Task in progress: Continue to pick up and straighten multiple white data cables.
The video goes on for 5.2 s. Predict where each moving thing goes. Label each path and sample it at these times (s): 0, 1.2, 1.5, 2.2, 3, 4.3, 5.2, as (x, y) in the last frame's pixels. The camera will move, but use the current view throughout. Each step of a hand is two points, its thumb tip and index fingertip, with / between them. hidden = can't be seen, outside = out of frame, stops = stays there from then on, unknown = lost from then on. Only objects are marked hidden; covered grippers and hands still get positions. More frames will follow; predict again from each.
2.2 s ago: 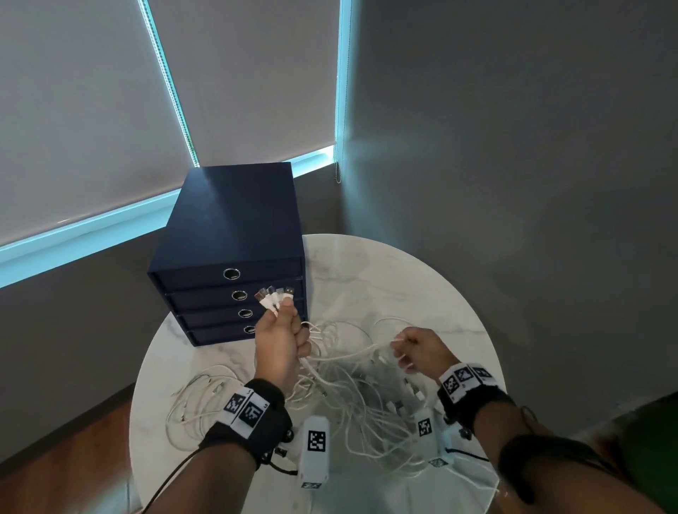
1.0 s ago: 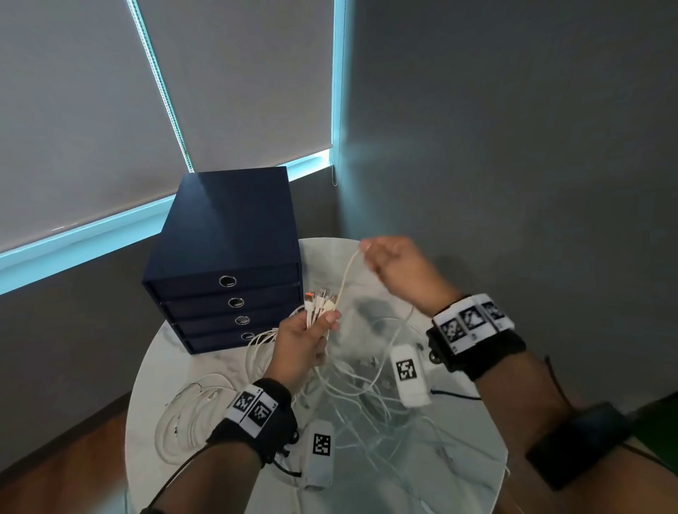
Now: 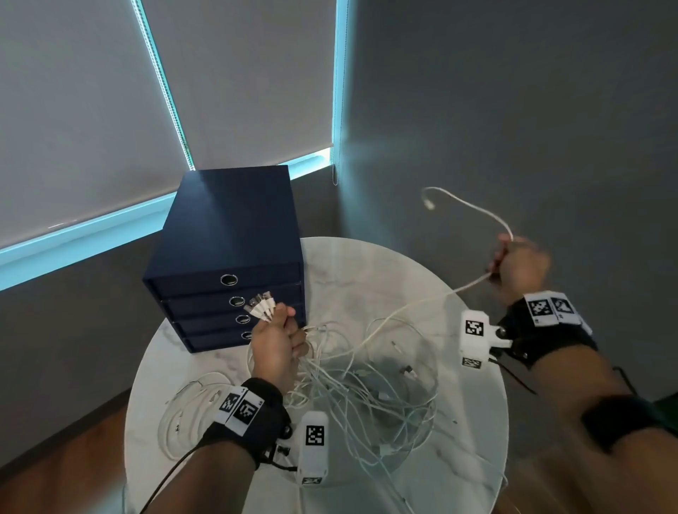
bunch of white data cables: (307, 362) (347, 333) (354, 331) (352, 350) (322, 354) (342, 376) (337, 376)
left hand: (282, 307)/(293, 314) (246, 279)/(245, 288) (247, 282)/(245, 292) (320, 299)/(325, 311) (301, 293)/(303, 314) (313, 322)/(315, 325) (330, 336)/(334, 338)
right hand: (510, 245)/(502, 240) (464, 360)/(476, 379) (505, 335)/(507, 343) (391, 381)/(388, 356) (328, 368)/(345, 384) (452, 441)/(468, 434) (389, 305)/(392, 307)

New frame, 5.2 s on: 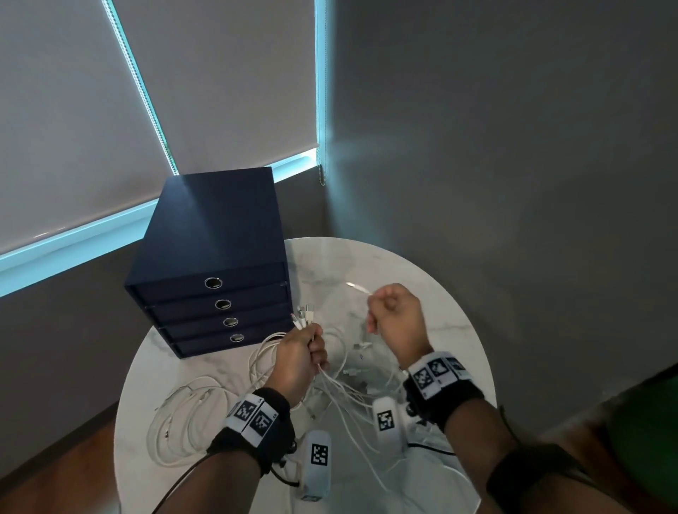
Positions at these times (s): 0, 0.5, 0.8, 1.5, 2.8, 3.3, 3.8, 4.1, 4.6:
bunch of white data cables: (323, 374) (319, 370) (316, 367) (314, 388) (291, 364) (292, 352) (315, 361) (308, 375) (298, 374)
white data cable: (366, 293) (317, 325) (313, 336) (337, 341) (312, 270) (303, 331) (310, 310) (335, 255) (383, 230)
left hand: (316, 335)/(319, 336) (309, 327)/(325, 335) (302, 329)/(314, 332) (316, 330)/(305, 352) (286, 309)/(295, 312) (269, 293)/(279, 293) (333, 345)/(334, 346) (318, 370)/(317, 374) (306, 345)/(306, 359)
right hand: (373, 301)/(375, 303) (316, 329)/(319, 332) (318, 339)/(316, 334) (347, 344)/(342, 340) (317, 279)/(312, 281) (338, 366)/(334, 372) (316, 301)/(311, 324) (345, 252)/(337, 259) (396, 249)/(389, 234)

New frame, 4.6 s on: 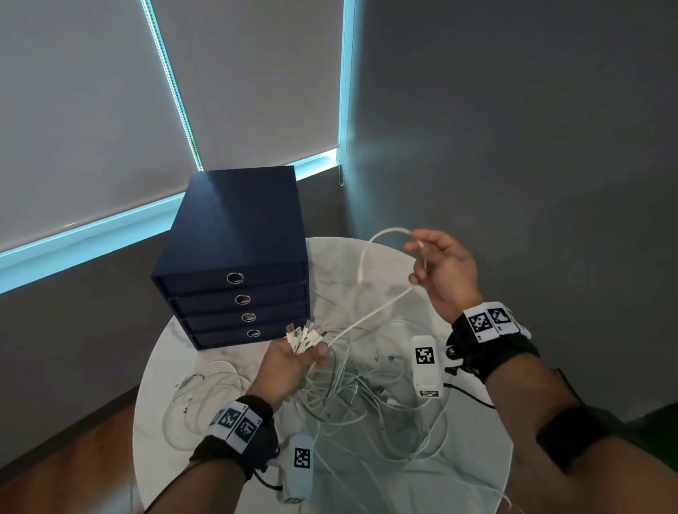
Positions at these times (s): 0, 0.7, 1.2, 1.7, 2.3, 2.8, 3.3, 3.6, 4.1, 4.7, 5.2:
bunch of white data cables: (315, 373) (318, 341) (332, 339) (358, 350) (342, 375) (344, 378) (343, 374) (341, 366) (340, 388) (331, 398) (334, 387)
left hand: (324, 344)/(323, 358) (288, 279)/(304, 293) (264, 260)/(284, 271) (257, 282)/(274, 292) (334, 321)/(341, 332) (345, 351)/(355, 358) (336, 326)/(346, 337) (342, 335)/(352, 348) (279, 337)/(280, 340) (317, 352)/(317, 361) (315, 347)/(315, 349)
right hand: (420, 253)/(413, 237) (480, 296)/(490, 288) (354, 374)/(370, 397) (484, 369)/(492, 385) (389, 338)/(383, 318) (323, 321)/(309, 311) (325, 339)/(324, 324) (338, 363)/(342, 367) (420, 420)/(433, 424) (425, 376)/(432, 378) (411, 294)/(416, 299)

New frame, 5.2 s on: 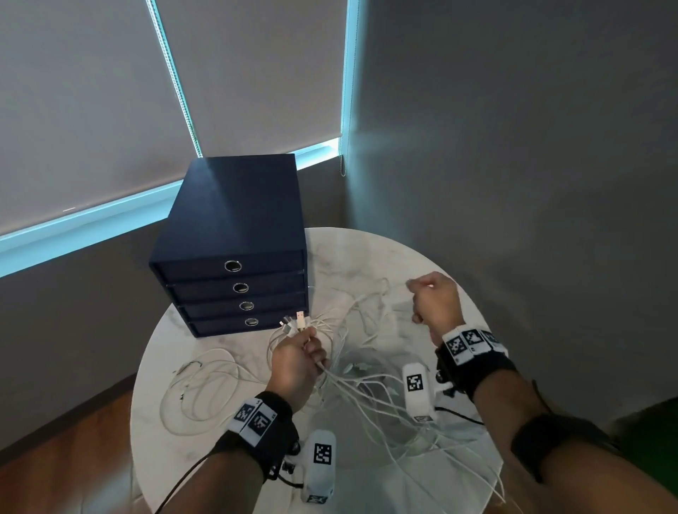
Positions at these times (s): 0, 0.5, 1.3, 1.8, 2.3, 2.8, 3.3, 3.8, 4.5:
bunch of white data cables: (331, 376) (332, 370) (312, 357) (320, 366) (316, 375) (323, 373) (318, 372) (320, 369) (293, 374)
white data cable: (390, 288) (318, 333) (368, 343) (340, 316) (387, 248) (340, 301) (419, 218) (356, 289) (456, 252)
left hand: (312, 336)/(312, 338) (314, 331)/(327, 331) (287, 310)/(282, 321) (316, 305)/(318, 311) (315, 319)/(323, 326) (328, 313)/(334, 326) (319, 312)/(326, 323) (328, 311)/(335, 319) (290, 318)/(297, 324)
right hand: (410, 285)/(415, 290) (320, 336)/(326, 339) (386, 346)/(386, 349) (347, 316)/(343, 318) (405, 252)/(403, 236) (354, 292)/(350, 310) (467, 227)/(450, 216) (366, 270)/(367, 286) (568, 208)/(547, 209)

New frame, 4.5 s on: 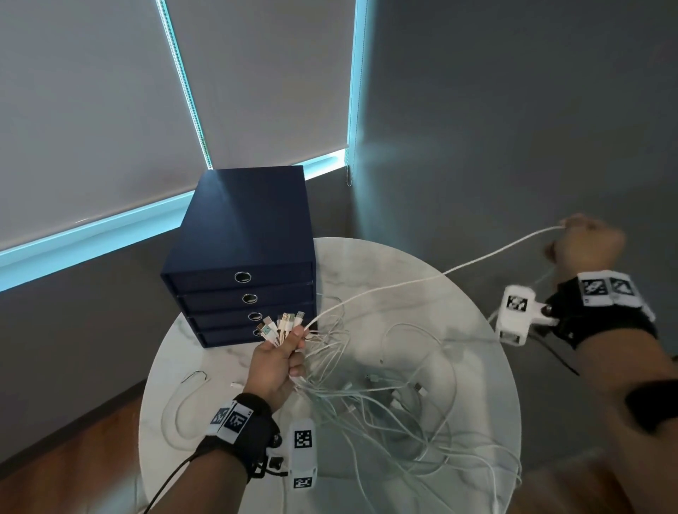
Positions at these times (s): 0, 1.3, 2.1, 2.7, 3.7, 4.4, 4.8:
bunch of white data cables: (302, 387) (315, 392) (356, 361) (356, 345) (376, 384) (323, 426) (314, 415)
white data cable: (466, 265) (437, 196) (455, 307) hidden hidden hidden hidden
left hand: (299, 330)/(306, 335) (323, 338)/(330, 343) (336, 288)/(349, 303) (282, 278)/(295, 289) (315, 339)/(318, 360) (307, 362)/(303, 375) (302, 351)/(303, 372)
right hand: (579, 221)/(557, 222) (455, 189)/(451, 205) (430, 307)/(444, 297) (403, 371)/(419, 392) (552, 313)/(549, 320) (517, 424)/(513, 410) (415, 393)/(424, 396)

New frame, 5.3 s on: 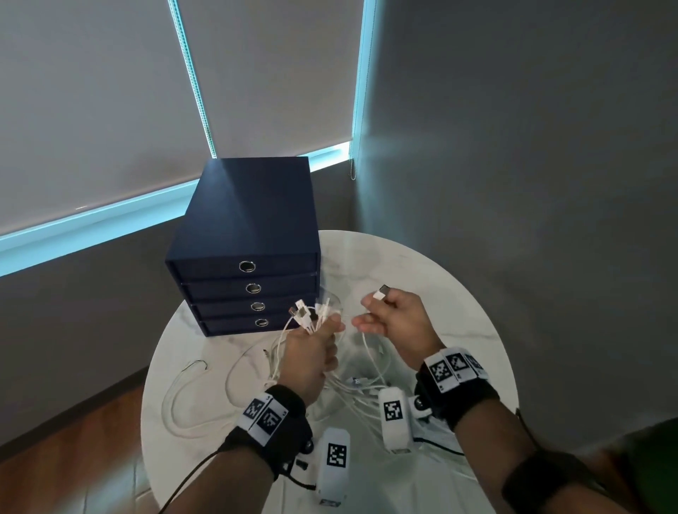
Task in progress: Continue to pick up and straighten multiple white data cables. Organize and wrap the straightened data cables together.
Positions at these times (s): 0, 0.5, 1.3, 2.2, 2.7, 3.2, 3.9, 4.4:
bunch of white data cables: (334, 379) (324, 364) (313, 362) (319, 356) (302, 349) (336, 373) (310, 366) (319, 390)
white data cable: (366, 329) (340, 352) (337, 336) (353, 327) (368, 329) (354, 328) (389, 332) (417, 263)
left hand: (338, 318)/(336, 334) (312, 310)/(320, 312) (296, 313)/(302, 315) (302, 300)/(313, 300) (275, 296)/(286, 296) (350, 318)/(360, 319) (290, 307)/(298, 308) (315, 338)/(324, 342)
right hand: (367, 302)/(365, 304) (352, 365)/(349, 360) (355, 349)/(354, 357) (383, 345)/(384, 352) (488, 368)/(484, 370) (345, 333)/(342, 342) (422, 343)/(426, 364) (447, 257)/(442, 274)

